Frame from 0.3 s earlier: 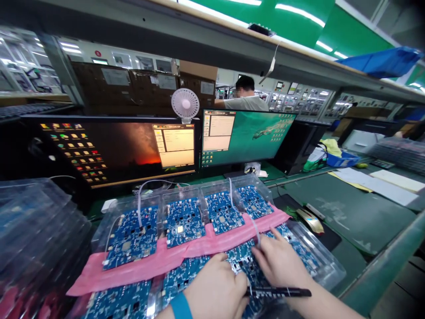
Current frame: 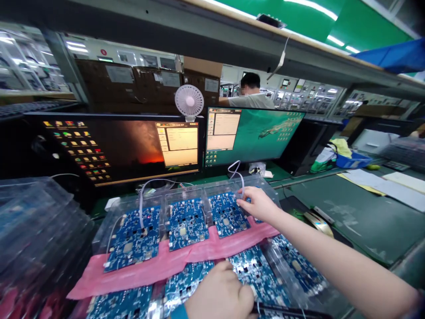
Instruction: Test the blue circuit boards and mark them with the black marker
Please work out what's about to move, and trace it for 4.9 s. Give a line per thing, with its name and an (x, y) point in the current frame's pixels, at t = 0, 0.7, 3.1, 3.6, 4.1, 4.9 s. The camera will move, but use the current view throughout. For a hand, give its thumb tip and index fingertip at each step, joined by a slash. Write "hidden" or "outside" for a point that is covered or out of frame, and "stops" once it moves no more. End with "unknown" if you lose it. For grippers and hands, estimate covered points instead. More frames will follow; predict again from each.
white test cable: (236, 165) (234, 169) (231, 177) stops
black marker: (292, 312) hidden hidden hidden hidden (152, 245)
black marker cap: (255, 308) hidden hidden hidden (178, 273) hidden
left hand: (252, 314)/(239, 304) (248, 300)/(240, 313) unknown
right hand: (240, 200)/(246, 204) (236, 207)/(241, 212) (272, 249)/(268, 239) unknown

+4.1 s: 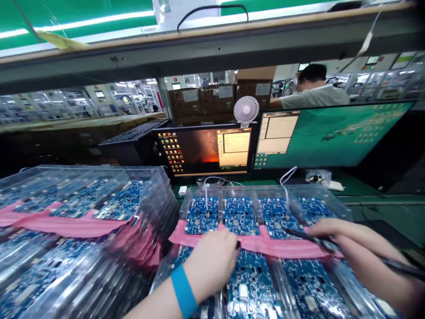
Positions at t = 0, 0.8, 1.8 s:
black marker: hidden (215, 220) (249, 226)
black marker cap: (238, 244) hidden (220, 235)
left hand: (237, 252)/(235, 254) (218, 251)/(220, 249) (222, 239)/(223, 234)

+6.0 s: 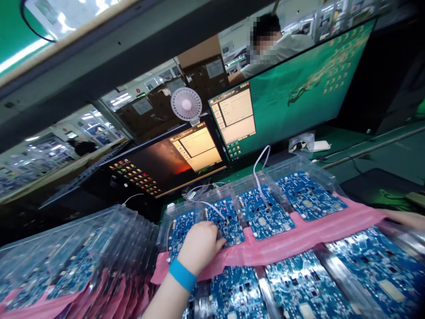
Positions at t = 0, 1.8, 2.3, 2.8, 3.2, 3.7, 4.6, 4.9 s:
black marker: hidden hidden (292, 220) (314, 223) (300, 233) (306, 257) (277, 228) (277, 227)
black marker cap: hidden hidden (265, 251) (263, 243) (259, 245) (270, 260) (262, 241) (262, 241)
left hand: (226, 238)/(221, 237) (297, 309)/(284, 297) (264, 253)/(264, 258) (264, 248)/(267, 244) (261, 252)/(265, 244) (269, 271)/(276, 261) (259, 247)/(263, 247) (259, 245)/(263, 246)

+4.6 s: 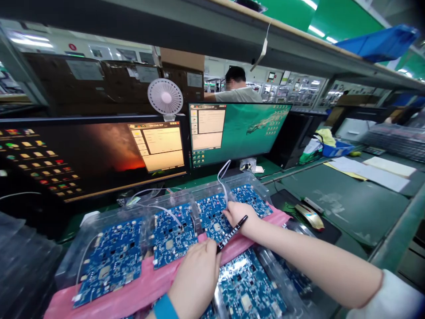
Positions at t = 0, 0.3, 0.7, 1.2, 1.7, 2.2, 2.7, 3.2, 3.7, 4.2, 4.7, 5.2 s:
white test cable: (220, 175) (219, 174) (239, 159) (241, 165) (240, 168) (237, 171) stops
black marker: (232, 233) (232, 232) (231, 231) (231, 233) (231, 233) (228, 234) (228, 235) (233, 235) (245, 289) (262, 279) (266, 278) (243, 217)
black marker cap: (218, 248) (218, 248) (217, 247) (217, 248) (217, 249) (214, 250) (215, 251) (218, 249) (226, 263) (235, 279) (234, 283) (212, 262)
left hand: (216, 254)/(218, 255) (216, 252)/(218, 254) (216, 252)/(217, 253) (218, 253)/(219, 250) (217, 253)/(216, 252) (213, 252)/(215, 251) (212, 256)/(214, 251) (215, 257)/(221, 249) (239, 290)/(226, 282) (237, 290)/(226, 279) (239, 296)/(224, 285) (204, 279)/(207, 274)
right hand: (225, 210)/(229, 212) (225, 210)/(229, 212) (252, 185)/(257, 190) (257, 195)/(262, 198) (255, 199)/(259, 201) (300, 203)/(299, 206) unknown

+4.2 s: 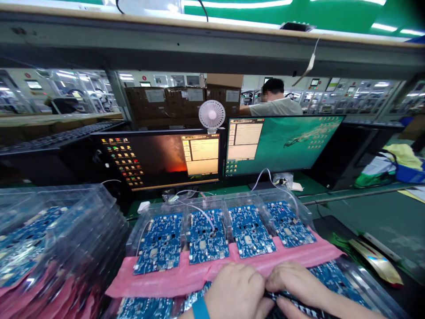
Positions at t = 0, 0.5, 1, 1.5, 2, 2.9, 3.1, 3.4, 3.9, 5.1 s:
white test cable: (196, 207) (196, 207) (196, 207) (196, 207) (196, 207) (196, 207) (196, 207) (199, 210) (204, 206) (201, 233)
black marker: (302, 307) (307, 308) (283, 231) (229, 240) (235, 237) (267, 267) (280, 284) (246, 273) stops
black marker cap: (268, 295) (267, 299) (246, 268) hidden hidden (237, 284) (245, 295) (229, 245) (233, 245) (236, 245)
left hand: (270, 308)/(258, 291) (272, 315)/(256, 298) (239, 281)/(241, 278) (222, 294)/(227, 282) (223, 296)/(227, 283) (239, 294)/(250, 276) (244, 307)/(259, 294) (217, 234)/(213, 243) (218, 229)/(212, 233) (228, 312)/outside
right hand: (267, 297)/(263, 296) (269, 309)/(266, 305) (273, 226)/(264, 237) (216, 239)/(216, 246) (221, 235)/(221, 244) (249, 256)/(231, 251) (260, 268)/(232, 265) (235, 275)/(228, 272) (237, 282)/(234, 267) (243, 280)/(236, 265)

